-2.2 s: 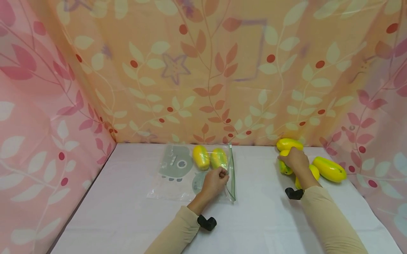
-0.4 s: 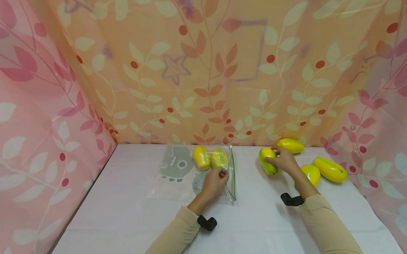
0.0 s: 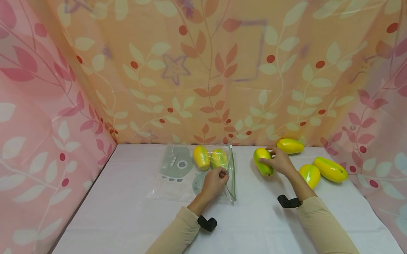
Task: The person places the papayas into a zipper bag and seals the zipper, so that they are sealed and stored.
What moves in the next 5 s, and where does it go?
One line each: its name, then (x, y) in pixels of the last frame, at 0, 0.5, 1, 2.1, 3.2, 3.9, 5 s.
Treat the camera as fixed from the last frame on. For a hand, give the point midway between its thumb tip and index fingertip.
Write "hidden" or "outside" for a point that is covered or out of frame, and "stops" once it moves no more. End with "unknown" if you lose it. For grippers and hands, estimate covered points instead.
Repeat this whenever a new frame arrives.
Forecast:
yellow papaya: (202, 158) (202, 158) (202, 158) (202, 158) (193, 159) (191, 159) (184, 160)
yellow papaya: (219, 160) (219, 160) (219, 160) (219, 160) (210, 160) (208, 160) (202, 159)
yellow papaya: (263, 162) (256, 162) (247, 164) (236, 167) (228, 164) (225, 162) (219, 159)
right hand: (262, 154) (255, 155) (246, 158) (234, 160) (232, 161) (231, 163) (228, 163)

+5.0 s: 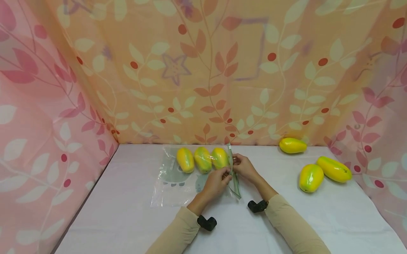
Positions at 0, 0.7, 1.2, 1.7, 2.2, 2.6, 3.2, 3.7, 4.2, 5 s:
yellow papaya: (311, 178) (311, 178) (311, 178) (311, 178) (311, 178) (310, 179) (310, 179) (306, 177) (294, 174) (272, 170)
right hand: (229, 163) (242, 160) (263, 156) (290, 159) (313, 165) (319, 170) (317, 170) (313, 168) (297, 165) (273, 162)

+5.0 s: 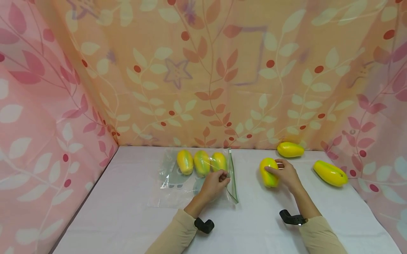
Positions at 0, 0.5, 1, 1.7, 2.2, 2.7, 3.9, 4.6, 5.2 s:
yellow papaya: (185, 162) (185, 162) (185, 162) (185, 162) (180, 164) (178, 164) (169, 167) stops
yellow papaya: (202, 163) (202, 163) (202, 163) (202, 163) (197, 164) (196, 164) (187, 167) stops
yellow papaya: (219, 164) (219, 164) (219, 164) (219, 164) (214, 164) (212, 164) (204, 165) stops
yellow papaya: (270, 172) (257, 171) (248, 170) (239, 172) (232, 171) (231, 171) (220, 165) stops
right hand: (271, 165) (257, 162) (248, 162) (236, 165) (233, 164) (234, 169) (229, 166) (237, 168) (260, 157)

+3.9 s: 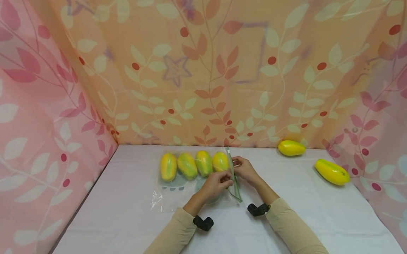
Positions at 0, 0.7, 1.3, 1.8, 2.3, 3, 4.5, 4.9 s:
right hand: (230, 165) (238, 167) (261, 155) (284, 147) (307, 147) (329, 159) (336, 173) (335, 173)

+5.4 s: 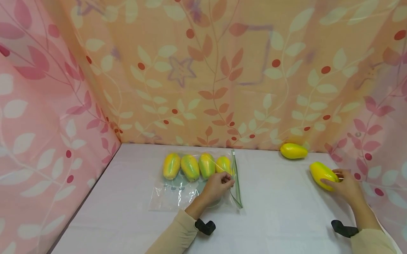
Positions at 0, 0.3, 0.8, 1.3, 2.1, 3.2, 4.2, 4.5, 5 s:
long yellow papaya: (324, 176) (318, 176) (300, 176) (280, 176) (253, 184) (237, 192) (232, 193) (227, 194) (223, 194)
right hand: (330, 176) (324, 176) (306, 175) (284, 175) (257, 183) (239, 190) (242, 190) (236, 191) (235, 192)

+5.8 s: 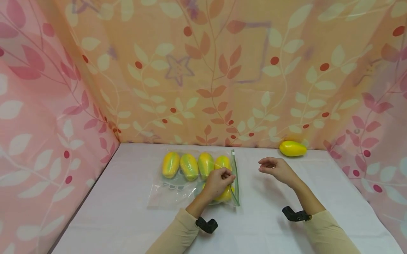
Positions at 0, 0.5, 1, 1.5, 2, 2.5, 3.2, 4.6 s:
yellow papaya: (293, 148) (293, 148) (293, 148) (292, 148) (289, 147) (290, 150) (290, 152) (284, 169)
right hand: (259, 167) (272, 151) (286, 146) (292, 145) (289, 147) (294, 149) (294, 151) (285, 165)

